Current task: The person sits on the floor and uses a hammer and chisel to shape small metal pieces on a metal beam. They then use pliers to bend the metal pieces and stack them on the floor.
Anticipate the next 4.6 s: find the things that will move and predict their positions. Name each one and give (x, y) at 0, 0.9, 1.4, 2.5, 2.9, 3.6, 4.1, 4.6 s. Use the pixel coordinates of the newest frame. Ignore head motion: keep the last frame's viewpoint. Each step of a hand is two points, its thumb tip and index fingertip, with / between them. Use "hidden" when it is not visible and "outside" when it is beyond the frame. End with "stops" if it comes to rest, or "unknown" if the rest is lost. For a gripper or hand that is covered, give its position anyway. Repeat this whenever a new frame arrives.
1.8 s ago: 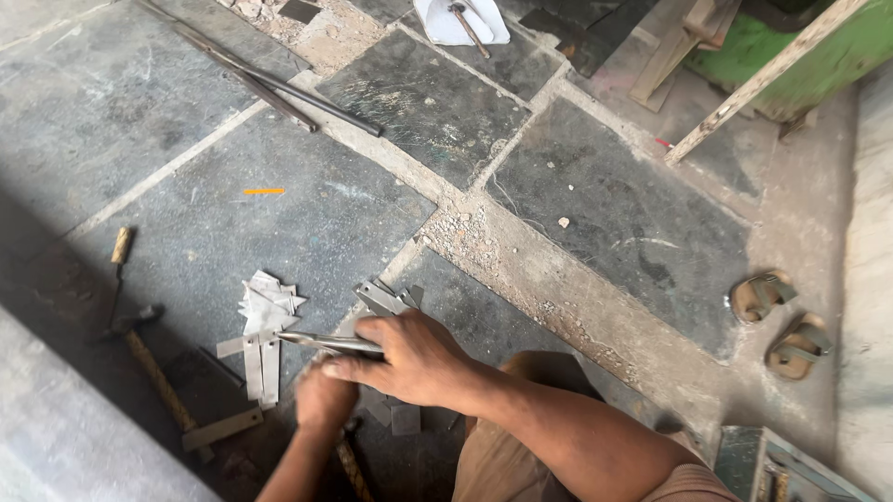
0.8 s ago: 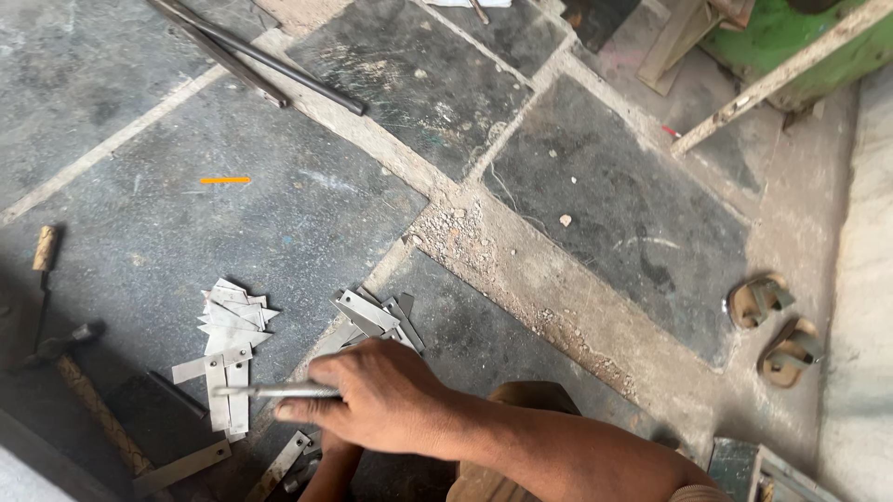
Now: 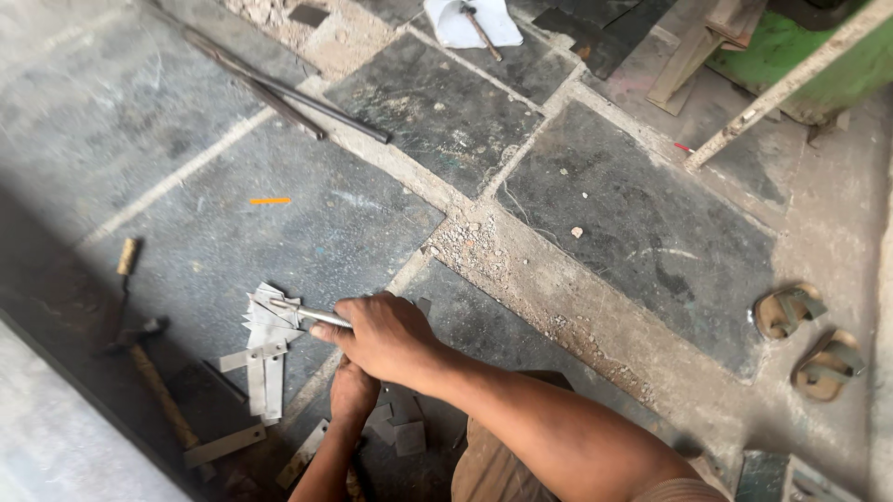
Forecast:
steel pliers: (315, 315) (290, 327) (277, 384) (274, 380) (264, 406) (324, 377) (324, 288) (329, 283)
flat metal strip with rivet: hidden (180, 374) (196, 359) (210, 374) (211, 381) (190, 360) (270, 394) (265, 411)
flat metal strip with hole: (303, 453) (303, 453) (303, 453) (303, 453) (303, 453) (303, 453) (303, 453) (287, 431)
left hand: (373, 359)/(364, 349) (197, 380)/(191, 350) (218, 351)/(209, 340) (232, 356)/(234, 347) (245, 364)/(223, 347) (222, 349)/(204, 352) (272, 383)/(245, 368) (311, 436)/(310, 439)
right hand: (314, 334)/(347, 338) (289, 346)/(315, 352) (281, 404)/(301, 401) (272, 403)/(303, 408) (254, 463)/(288, 442) (311, 429)/(342, 411) (322, 327)/(351, 327) (319, 299)/(338, 319)

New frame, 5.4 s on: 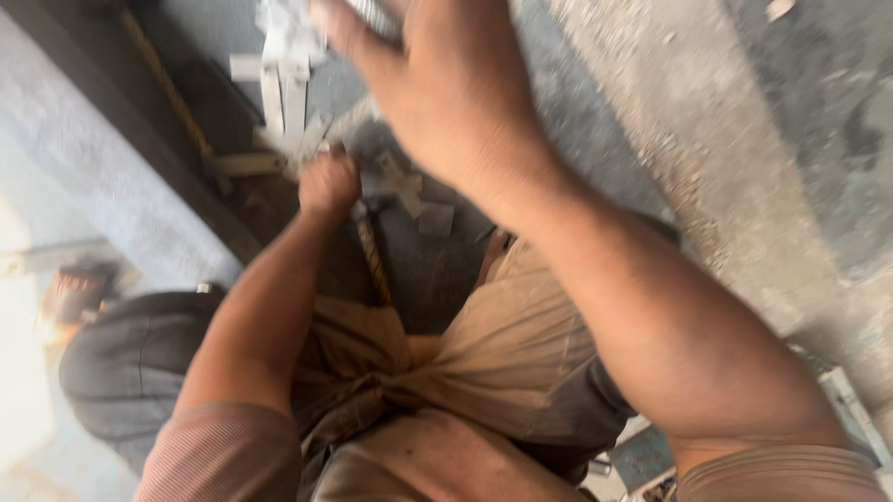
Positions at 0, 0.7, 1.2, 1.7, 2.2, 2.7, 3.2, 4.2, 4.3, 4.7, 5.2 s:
steel pliers: (371, 14) (273, 35) outside (280, 44) (272, 89) (246, 81) (262, 100) (235, 215) (289, 170) (374, 21) (297, 59)
flat metal strip with rivet: hidden hidden (305, 66) (27, 134) (24, 58) (44, 53) (40, 73) (23, 186) (43, 138) (210, 93) (221, 112)
flat metal strip with hole: (315, 155) (291, 148) stops
left hand: (348, 160)/(344, 163) (367, 170)/(371, 160) (337, 64)/(327, 55) (124, 67)/(107, 31) (161, 15)/outside (175, 31)/outside (164, 33)/outside (164, 83)/(159, 66) (184, 70)/(174, 58) (268, 91)/(210, 45) (386, 158)/(383, 150)
right hand: (330, 33)/(352, 17) (287, 78)/(327, 91) outside/(315, 25) (281, 101)/(305, 104) (270, 127)/(293, 126) (239, 109)/(289, 134) (250, 120)/(292, 145) (232, 267)/(266, 241) (276, 210)/(285, 176) (357, 84)/(410, 90) (269, 81)/(323, 47)

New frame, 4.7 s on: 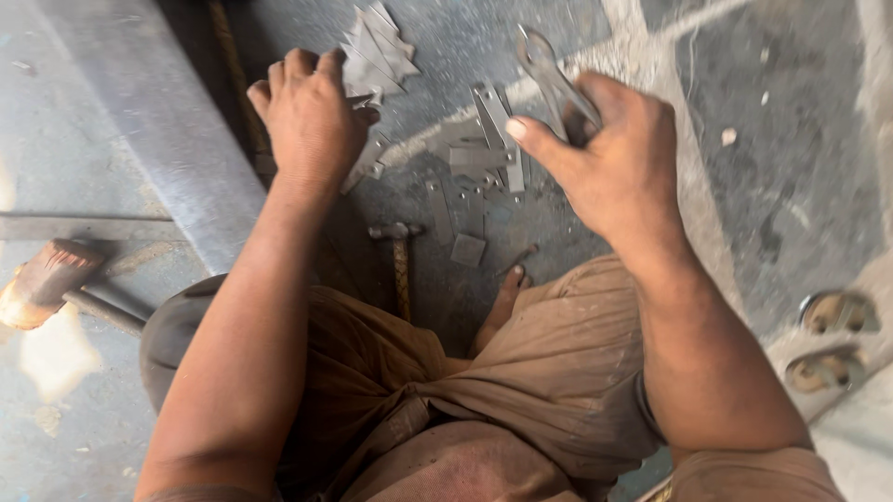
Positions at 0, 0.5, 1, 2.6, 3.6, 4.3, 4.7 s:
steel pliers: (554, 84) (459, 93) (405, 57) (411, 88) (407, 86) (416, 91) (412, 93)
flat metal strip with rivet: (356, 100) (296, 130) stops
left hand: (373, 109)/(336, 58) (423, 188)/(417, 181) (409, 212)/(408, 189) unknown
right hand: (519, 125)/(563, 139) (441, 105)/(473, 89) (414, 112)/(446, 102) (413, 117)/(444, 129) (408, 117)/(439, 132) (421, 121)/(448, 131) (417, 122)/(446, 136)

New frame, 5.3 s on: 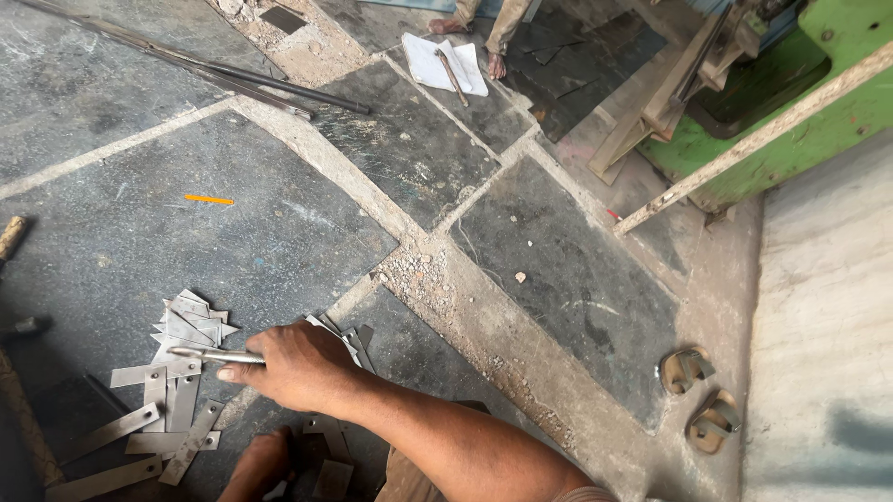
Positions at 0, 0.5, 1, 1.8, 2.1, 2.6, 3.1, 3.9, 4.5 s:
steel pliers: (220, 356) (248, 334) (258, 313) (176, 408) (181, 390) (173, 389) (204, 376) (197, 372) (242, 360)
flat metal strip with rivet: hidden (286, 382) (264, 314) (118, 383) (127, 353) (120, 356) (138, 342) (123, 362) (100, 357)
left hand: (302, 459)/(291, 436) (272, 348)/(272, 340) (255, 295)/(264, 294) (107, 392)/(106, 352) (114, 365)/(114, 331) (105, 368)/(104, 329) (137, 351)/(131, 321) (116, 361)/(105, 337) (96, 365)/(85, 339)
right hand: (226, 379)/(262, 380) (257, 356)/(282, 357) (255, 331)/(264, 333) (176, 436)/(203, 423) (179, 410)/(198, 413) (176, 412)/(186, 407) (199, 397)/(214, 394) (185, 407)/(230, 391) (234, 377)/(257, 354)

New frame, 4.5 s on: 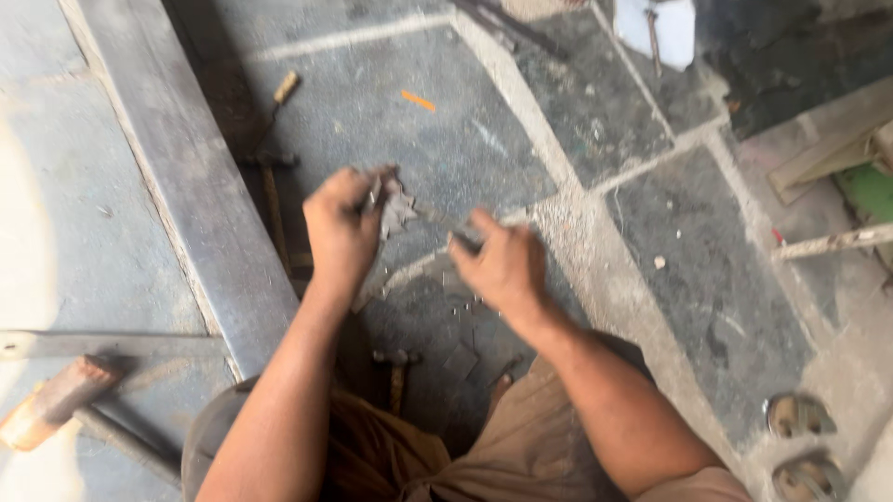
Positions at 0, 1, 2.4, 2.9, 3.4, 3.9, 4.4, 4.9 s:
steel pliers: (458, 233) (452, 226) (629, 169) (617, 170) (606, 166) (596, 169) (598, 173) (607, 173)
flat metal strip with rivet: (374, 192) (315, 242) stops
flat metal strip with rivet: hidden hidden (413, 264) (401, 250) (405, 252) (394, 246) (390, 243) (399, 257)
left hand: (383, 195)/(388, 172) (435, 289)/(428, 272) (418, 278)/(426, 275) (410, 255)/(414, 268) (415, 253)/(414, 268) (403, 247)/(409, 263) (395, 244)/(400, 255) (402, 245)/(407, 258)
right hand: (451, 243)/(467, 233) (443, 240)/(453, 228) (629, 173)/(601, 181) (617, 173)/(590, 185) (607, 170)/(577, 187) (600, 172)/(569, 189) (600, 176)/(572, 193) (608, 176)/(579, 192)

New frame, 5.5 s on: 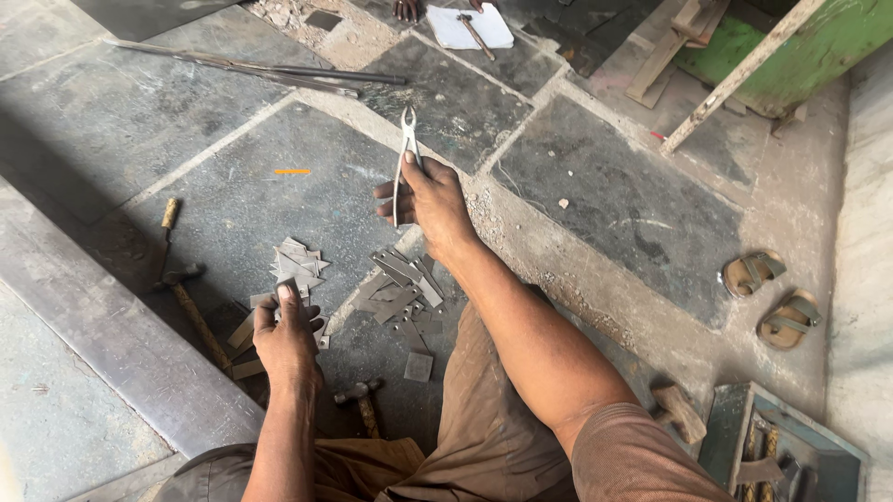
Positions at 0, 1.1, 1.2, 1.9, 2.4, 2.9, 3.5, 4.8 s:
steel pliers: (407, 153) (382, 185) (358, 208) (292, 305) stops
flat metal strip with rivet: (286, 296) (267, 298) (256, 301) (237, 293) (237, 299) stops
left hand: (287, 288)/(295, 297) (276, 287)/(281, 286) (274, 289)/(276, 283) (251, 286)/(253, 274) (249, 289)/(249, 276) (252, 290)/(255, 276) stops
right hand: (408, 155)/(398, 177) (381, 194)/(372, 190) (363, 224)/(353, 210) (313, 324)/(315, 315) (312, 328)/(313, 310) (315, 328)/(319, 320) stops

